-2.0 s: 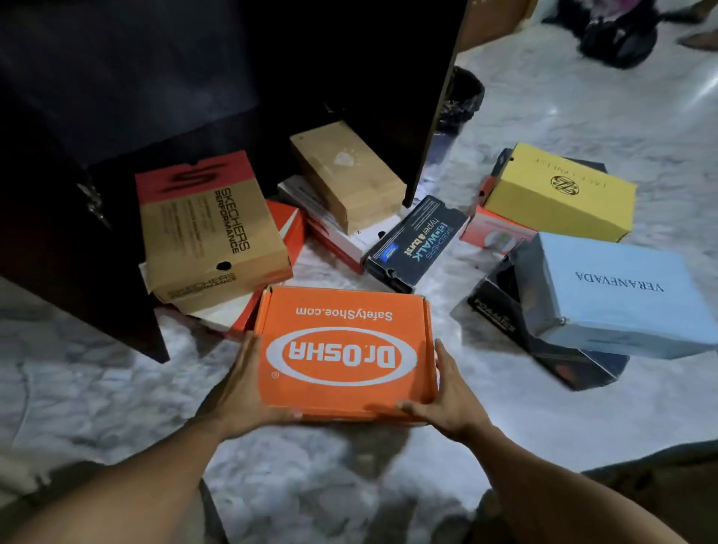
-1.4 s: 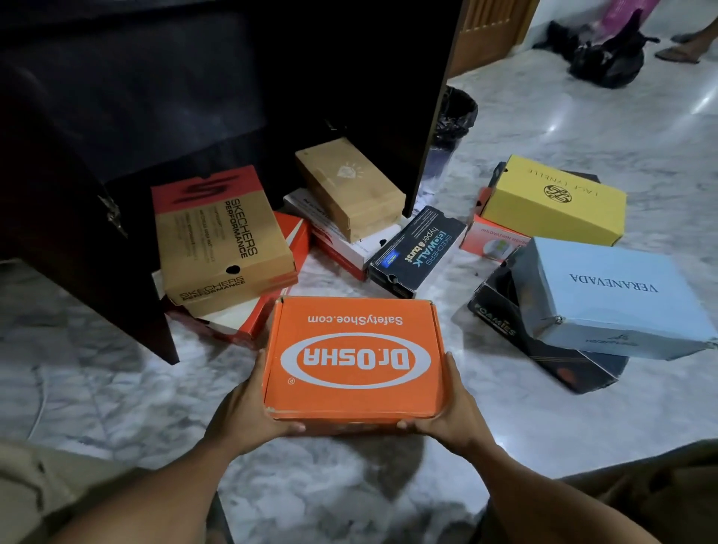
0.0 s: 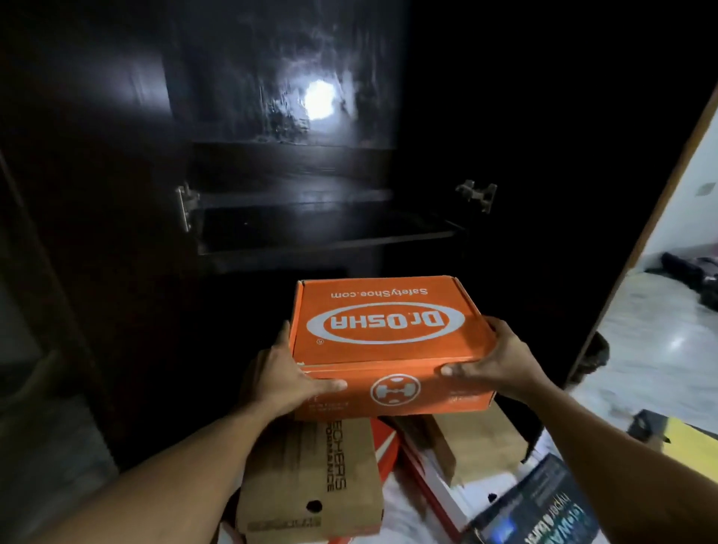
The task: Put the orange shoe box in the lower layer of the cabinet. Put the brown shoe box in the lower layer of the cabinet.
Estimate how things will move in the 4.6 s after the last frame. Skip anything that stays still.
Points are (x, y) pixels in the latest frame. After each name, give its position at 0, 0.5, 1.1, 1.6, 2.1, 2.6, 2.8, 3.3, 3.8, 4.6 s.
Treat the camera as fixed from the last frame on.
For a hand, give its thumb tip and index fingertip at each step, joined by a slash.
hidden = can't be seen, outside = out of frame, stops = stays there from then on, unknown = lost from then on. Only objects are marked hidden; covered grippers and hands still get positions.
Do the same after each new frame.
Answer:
orange Dr.OSHA shoe box: (387, 342) (341, 304) (304, 315) (299, 329) (296, 330) (296, 326) (299, 347) stops
brown and red Skechers shoe box: (314, 477) (314, 477) (314, 477) (314, 477) (314, 477) (314, 477) (314, 477) (313, 446) (335, 449) (336, 452)
left hand: (352, 387)/(306, 326) (315, 339)/(277, 304) (285, 347)/(246, 322) (266, 357)/(238, 339) (256, 354)/(235, 346) (293, 350)/(259, 327) (305, 380)/(276, 352) (290, 468)/(270, 441) (324, 506)/(317, 487) (307, 498)/(245, 433)
right hand: (445, 378)/(477, 318) (383, 322)/(407, 287) (340, 333)/(359, 315) (343, 333)/(356, 323) (345, 337)/(359, 322) (379, 328)/(399, 308) (379, 358)/(404, 333) (371, 504)/(371, 493) (398, 467)/(405, 464) (352, 542)/(396, 457)

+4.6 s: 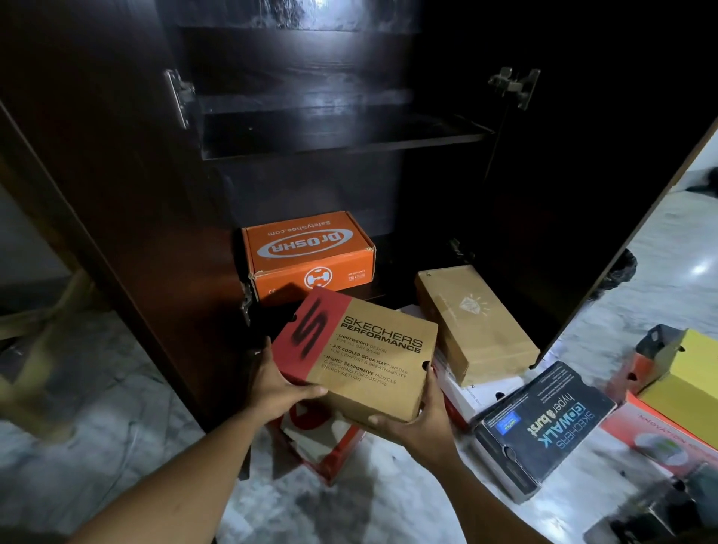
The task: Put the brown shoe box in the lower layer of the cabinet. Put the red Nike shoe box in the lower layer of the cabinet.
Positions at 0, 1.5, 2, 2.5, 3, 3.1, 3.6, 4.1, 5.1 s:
brown and red Skechers shoe box: (355, 357) (305, 229) (299, 220) stops
red Nike shoe box: (320, 435) (320, 435) (320, 435) (337, 327) (348, 389) (353, 390) (355, 385) (354, 303) (317, 201)
left hand: (328, 392)/(268, 339) (284, 255)/(252, 246) (284, 255)/(239, 239) (323, 359)/(279, 338) (348, 473)/(289, 401) (332, 470)/(279, 407) (333, 460)/(287, 403) (324, 360)/(278, 316) (278, 226)/(243, 220)
right hand: (371, 427)/(412, 360) (347, 237)/(364, 226) (341, 241)/(358, 218) (360, 341)/(376, 319) (390, 405)/(418, 365) (396, 419)/(425, 376) (401, 433)/(424, 381) (418, 332)/(444, 287) (364, 196)/(393, 184)

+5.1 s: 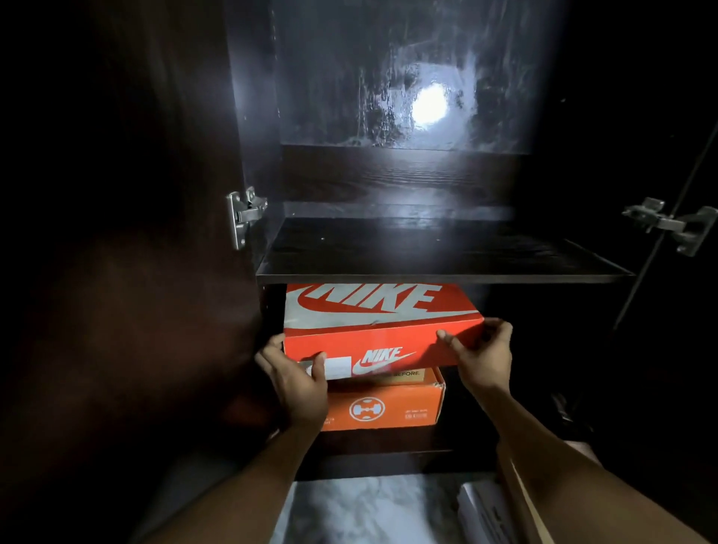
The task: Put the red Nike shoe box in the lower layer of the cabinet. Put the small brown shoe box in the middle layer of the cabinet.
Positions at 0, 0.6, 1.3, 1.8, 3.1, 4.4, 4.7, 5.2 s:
red Nike shoe box: (379, 325) (360, 317) (357, 313) (419, 322) stops
small brown shoe box with diamond logo: (550, 477) (550, 477) (550, 477) (550, 477) outside (564, 256) (554, 242) (554, 221)
left hand: (325, 354)/(287, 341) (340, 344)/(298, 315) (346, 338)/(302, 305) (476, 367)/(409, 292) outside/(471, 443) (514, 253)/(473, 194) (499, 227)/(469, 202) (574, 236)/(520, 205)
right hand: (438, 334)/(479, 322) (406, 338)/(444, 311) (411, 342)/(455, 305) (578, 384)/(650, 333) outside (612, 280)/outside (587, 254)/(676, 236) (592, 244)/(625, 232)

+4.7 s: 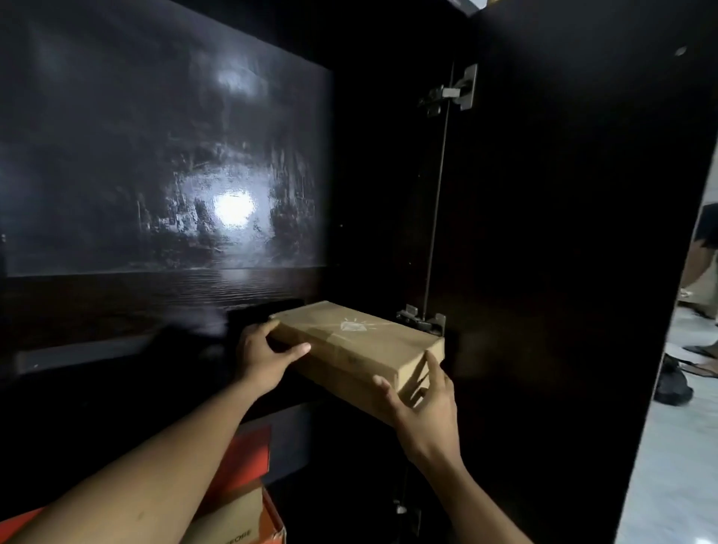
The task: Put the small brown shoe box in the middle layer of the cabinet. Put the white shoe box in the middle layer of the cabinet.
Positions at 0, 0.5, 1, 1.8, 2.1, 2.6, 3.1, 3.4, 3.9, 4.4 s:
small brown shoe box with diamond logo: (357, 350) (355, 330) (350, 327) (368, 356) stops
white and red Skechers Arch Fit shoe box: hidden hidden hidden outside outside outside outside outside (418, 414) (398, 319)
left hand: (309, 348)/(279, 324) (368, 352)/(324, 322) (357, 352)/(321, 322) outside outside outside outside outside (393, 527)/(323, 393) (345, 305)/(307, 268)
right hand: (378, 378)/(429, 346) (381, 356)/(401, 338) (383, 359)/(398, 336) outside outside outside outside outside outside/(597, 455) (445, 338)/(515, 310)

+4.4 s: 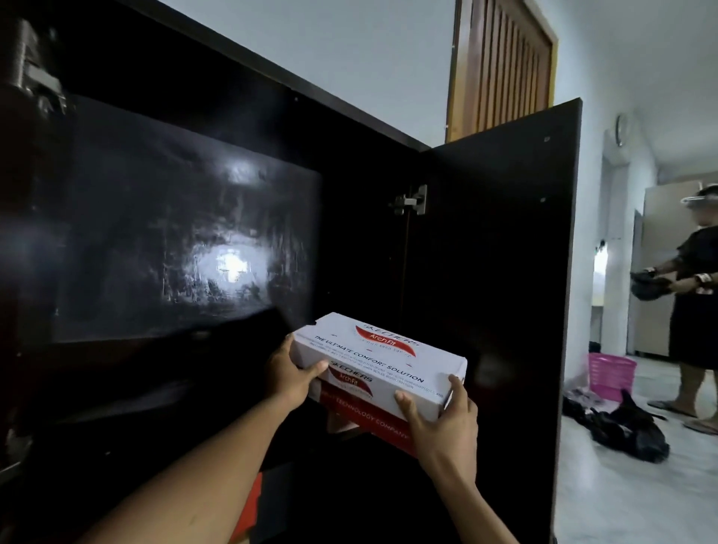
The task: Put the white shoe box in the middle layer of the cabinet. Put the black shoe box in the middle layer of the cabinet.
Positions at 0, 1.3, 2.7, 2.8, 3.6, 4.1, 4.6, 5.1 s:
white and red Skechers Arch Fit shoe box: (376, 376) (340, 348) hidden hidden hidden hidden (351, 362) (351, 362)
black Skechers GoWalk shoe box: hidden hidden outside outside outside outside outside (421, 361)
left hand: (328, 366)/(299, 335) (347, 375)/(321, 347) outside outside outside outside outside (366, 355)/(326, 317)
right hand: (397, 392)/(452, 370) (377, 383)/(382, 352) outside outside outside outside outside (471, 409)/(533, 371)

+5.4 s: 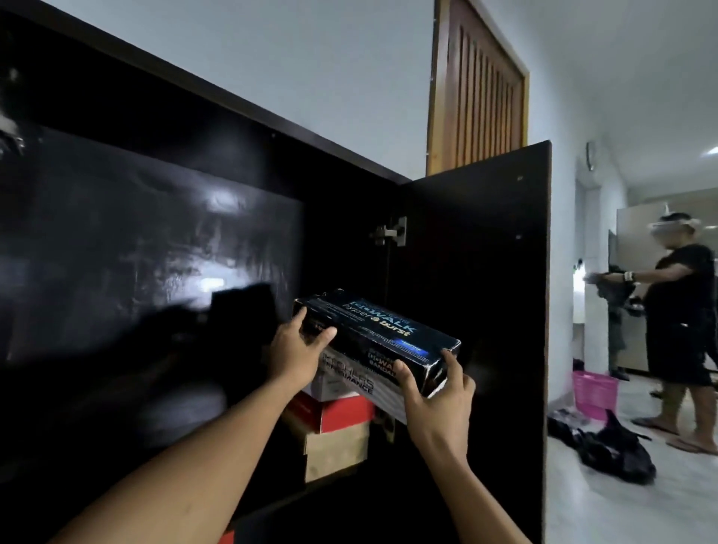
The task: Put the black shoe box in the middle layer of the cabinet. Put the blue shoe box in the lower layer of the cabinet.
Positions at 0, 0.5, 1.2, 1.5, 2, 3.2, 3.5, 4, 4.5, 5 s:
black Skechers GoWalk shoe box: (376, 348) (351, 344) (328, 338) (330, 336) (331, 335) hidden hidden hidden hidden (338, 383)
left hand: (336, 327)/(305, 308) (355, 346)/(324, 320) (333, 336)/(311, 317) (333, 335)/(313, 315) (365, 355)/(344, 334) unknown
right hand: (401, 363)/(446, 345) (380, 355)/(379, 344) (357, 366)/(351, 347) (357, 364)/(352, 347) (407, 362)/(417, 352) unknown

